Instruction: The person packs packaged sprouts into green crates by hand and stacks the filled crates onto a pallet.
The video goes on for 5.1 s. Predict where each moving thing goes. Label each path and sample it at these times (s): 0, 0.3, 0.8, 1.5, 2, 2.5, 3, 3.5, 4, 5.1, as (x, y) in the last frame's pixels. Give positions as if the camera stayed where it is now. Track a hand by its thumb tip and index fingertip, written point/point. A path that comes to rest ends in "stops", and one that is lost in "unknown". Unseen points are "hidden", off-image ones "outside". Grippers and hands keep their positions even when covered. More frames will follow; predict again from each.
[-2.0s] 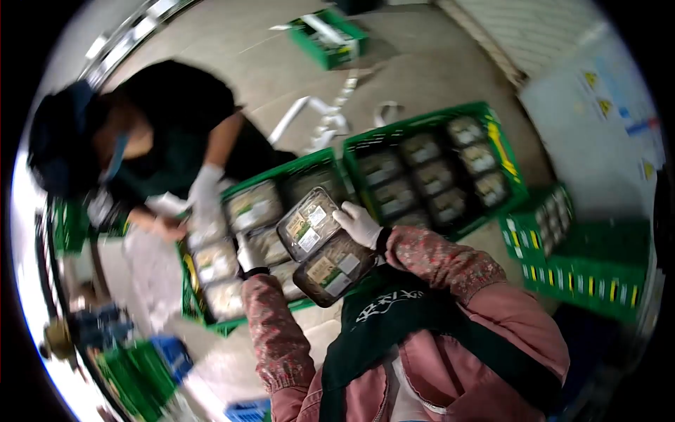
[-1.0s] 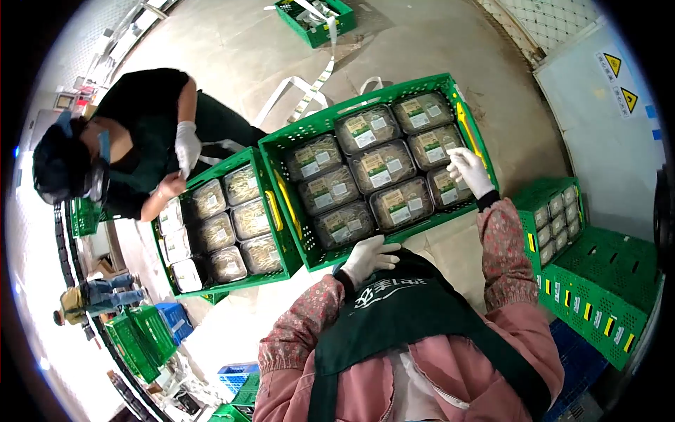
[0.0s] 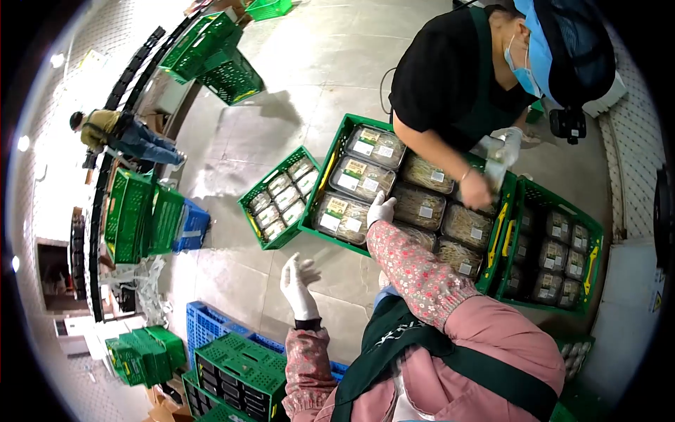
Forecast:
clear-lidded sprout pack: (362, 179) (369, 189) (565, 239) (529, 213) (529, 213) (529, 213) (529, 213) (529, 213) hidden hidden
clear-lidded sprout pack: (344, 218) (371, 247) (546, 279) (526, 244) (526, 244) (526, 244) (526, 244) (526, 244) hidden hidden
clear-lidded sprout pack: (376, 147) (376, 147) (362, 164) (525, 282) (512, 281) (512, 281) (512, 281) hidden hidden hidden
clear-lidded sprout pack: (467, 227) (467, 227) (467, 227) (467, 227) (467, 227) (467, 227) (469, 226) (485, 209) (602, 229) (584, 235)
clear-lidded sprout pack: (459, 260) (459, 260) (459, 260) (459, 260) (459, 260) (459, 260) (462, 263) (481, 254) (606, 256) (579, 264)
clear-lidded sprout pack: (482, 193) (482, 193) (482, 193) (482, 193) (482, 193) (482, 193) (482, 193) (482, 193) (579, 268) (582, 291)
left hand: (295, 261)/(299, 254) (320, 169)/(322, 169) (344, 174)/(338, 175) (526, 296)/(518, 297) (516, 312)/(511, 306) (454, 231)/(441, 234) (450, 227)/(438, 234) (465, 225)/(459, 236) (599, 230)/(598, 231) (562, 259)/(560, 254)
right hand: (381, 190)/(393, 199) (398, 195)/(402, 195) (575, 257)/(576, 256) (568, 260)/(565, 255) (524, 267)/(523, 246) (524, 242)/(526, 229) (516, 202)/(508, 198) (479, 202)/(471, 207) (580, 282)/(579, 279) (573, 306)/(572, 307)

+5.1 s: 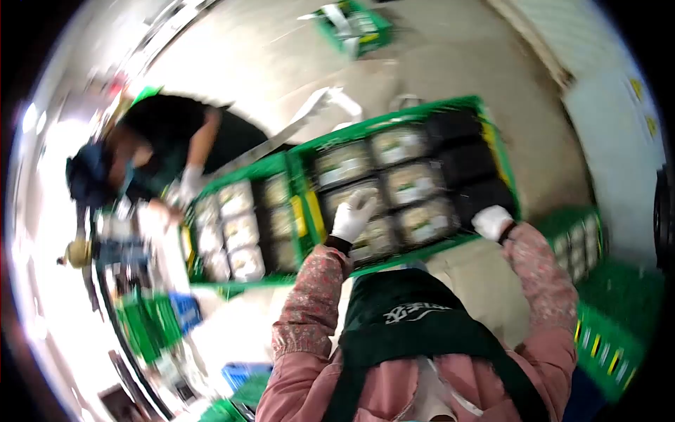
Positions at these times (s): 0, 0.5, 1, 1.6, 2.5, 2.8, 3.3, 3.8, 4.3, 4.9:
clear-lidded sprout pack: (483, 200) (472, 209) (472, 209) (472, 209) hidden hidden hidden hidden hidden hidden
clear-lidded sprout pack: (242, 230) (242, 230) (241, 221) (317, 132) (448, 130) stops
clear-lidded sprout pack: (247, 264) (247, 264) (256, 259) (362, 159) (461, 165) stops
clear-lidded sprout pack: (236, 198) (236, 198) (236, 198) (260, 244) hidden hidden hidden hidden hidden hidden
clear-lidded sprout pack: (208, 241) (208, 241) (208, 241) (208, 241) (208, 241) (208, 241) (208, 242) (196, 256) (272, 174) (325, 165)
clear-lidded sprout pack: (216, 269) (216, 269) (216, 269) (216, 269) (216, 269) (216, 269) (213, 270) (223, 280) (301, 196) (331, 204)
clear-lidded sprout pack: (205, 214) (205, 214) (205, 214) (205, 214) (205, 214) (205, 214) (205, 214) (204, 214) (228, 293) (353, 248)
left hand: (372, 202)/(372, 195) (214, 296)/(214, 290) (219, 218)/(227, 223) (264, 260)/(256, 260) (374, 280)/(370, 279) (225, 326)/(228, 324) (170, 279)/(174, 279) (202, 223)/(204, 226) (230, 312)/(219, 306) (364, 274)/(366, 270)
right hand: (478, 227)/(480, 227) (250, 233)/(265, 224) (254, 220)/(262, 222) (345, 133)/(354, 128) (344, 199)/(333, 190) (218, 259)/(222, 247) (214, 242)/(225, 239) (203, 247)/(209, 247) (291, 167)/(302, 162) (368, 189)/(366, 184)

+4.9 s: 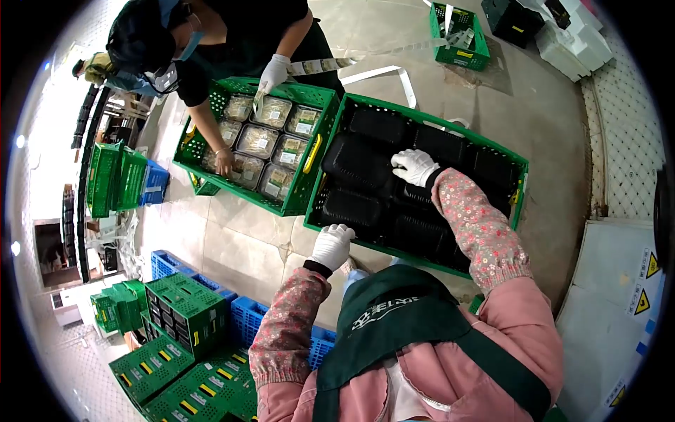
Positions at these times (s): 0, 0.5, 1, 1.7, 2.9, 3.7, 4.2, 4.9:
green plastic crate with yellow handles: (417, 188) (423, 186) (410, 221) (308, 411) outside outside outside outside
left hand: (346, 239)/(350, 237) (331, 164)/(318, 155) (324, 217)/(320, 218) outside outside outside outside outside
right hand: (397, 169)/(398, 164) (509, 215)/(514, 214) (521, 224)/(516, 231) (358, 362)/(369, 360) outside outside outside (376, 402)/(375, 395)

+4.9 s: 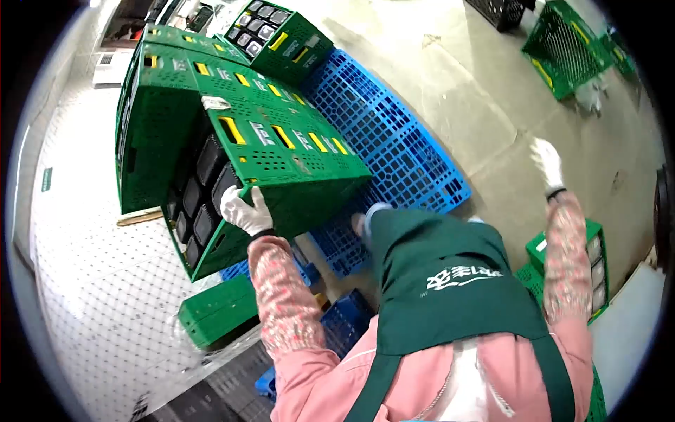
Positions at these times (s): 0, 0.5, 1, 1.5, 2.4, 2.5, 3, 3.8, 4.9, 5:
green plastic crate of sprout packs: hidden (577, 283) (577, 283) (576, 285) (618, 260) (628, 245) (647, 232) (659, 240) hidden hidden
left hand: (255, 187)/(239, 186) (333, 146)/(318, 148) (611, 133)/(607, 125) (613, 273)/(614, 265) (641, 240)/(636, 236) (645, 223)/(640, 218) (643, 244)/(636, 244) (655, 266)/(644, 272) (622, 280)/(606, 274) (600, 269)/(586, 266)
right hand: (534, 147)/(530, 141) (545, 282)/(542, 287) (579, 291)/(576, 295) (567, 314)/(555, 321) (618, 312)/(611, 312) (637, 297)/(632, 297) unknown

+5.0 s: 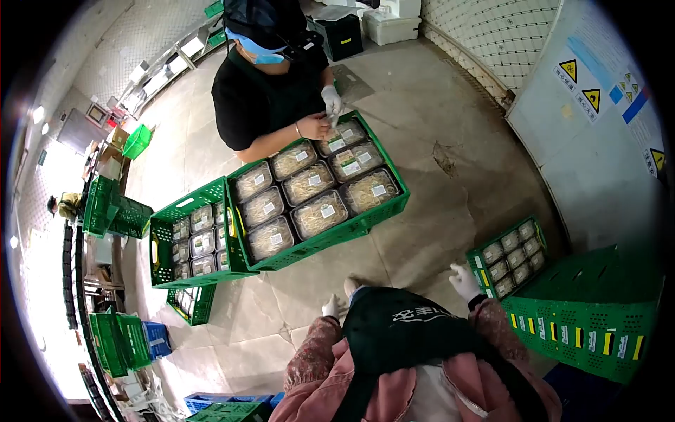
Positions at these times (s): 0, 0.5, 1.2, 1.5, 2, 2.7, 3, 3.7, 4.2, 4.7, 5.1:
clear-lidded sprout pack: (355, 161) (355, 161) (355, 161) (355, 161) (356, 158) (270, 158) (167, 216) (214, 230) stops
clear-lidded sprout pack: (370, 191) (370, 191) (370, 191) (370, 191) (373, 189) (292, 191) (192, 240) (221, 257) stops
clear-lidded sprout pack: (343, 136) (343, 136) (343, 136) (343, 136) (343, 136) (341, 139) (340, 137) (213, 202) (218, 205) stops
clear-lidded sprout pack: (308, 184) (308, 184) (308, 184) (308, 184) (308, 184) (308, 184) (308, 184) (308, 184) (308, 184) (307, 185) (360, 140)
clear-lidded sprout pack: (320, 214) (320, 214) (320, 214) (320, 214) (320, 214) (320, 214) (320, 214) (320, 214) (320, 214) (320, 214) (368, 177)
left hand: (332, 292)/(337, 296) (280, 317)/(284, 319) (303, 278)/(306, 278) (339, 195)/(335, 194) (345, 172)/(338, 188) (252, 181)/(254, 194) (163, 237)/(167, 250) (205, 241)/(205, 243) (212, 215)/(210, 213) (210, 221)/(214, 221) (287, 171)/(297, 180)
right hand: (451, 278)/(453, 266) (406, 182)/(409, 169) (358, 164)/(352, 150) (387, 160)/(388, 144) (390, 167)/(391, 159) (353, 134)/(360, 143) (354, 130)/(358, 129) (218, 213)/(220, 214) (262, 229)/(263, 229) (324, 178)/(340, 175) (387, 140)/(391, 144)

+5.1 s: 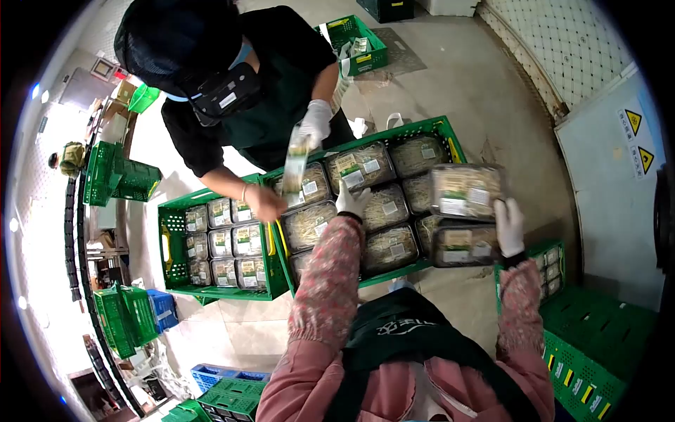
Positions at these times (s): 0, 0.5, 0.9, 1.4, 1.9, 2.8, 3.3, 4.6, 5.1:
clear-lidded sprout pack: (466, 191) (312, 225) (197, 214) (213, 211) (213, 211) (213, 211) (213, 211) hidden hidden
clear-lidded sprout pack: (465, 244) (336, 293) (209, 244) (216, 242) (216, 242) (216, 242) hidden hidden hidden
clear-lidded sprout pack: (360, 167) (251, 261) (214, 273) (221, 274) (221, 274) (221, 274) (221, 274) hidden hidden
clear-lidded sprout pack: (308, 225) (308, 225) (308, 225) (308, 225) (308, 225) (267, 236) (177, 218) hidden hidden
clear-lidded sprout pack: (320, 269) (320, 269) (320, 269) (320, 269) (320, 269) (289, 294) (178, 244) hidden hidden
clear-lidded sprout pack: (303, 186) (303, 186) (303, 186) (303, 186) (303, 186) (218, 239) (183, 272) hidden hidden
left hand: (345, 183)/(353, 190) (229, 279)/(233, 277) (196, 279)/(197, 285) (206, 252)/(199, 246) (202, 248)/(207, 241) (203, 251)/(209, 252) (174, 277)/(176, 280) (332, 303)/(337, 306) (380, 289)/(382, 291)
right hand: (497, 204)/(499, 206) (361, 224)/(367, 214) (206, 214)/(215, 213) (239, 275)/(243, 275) (337, 235)/(361, 227) (311, 229)/(316, 215) (186, 219)/(192, 220) (455, 198)/(467, 197) (453, 199)/(465, 198)

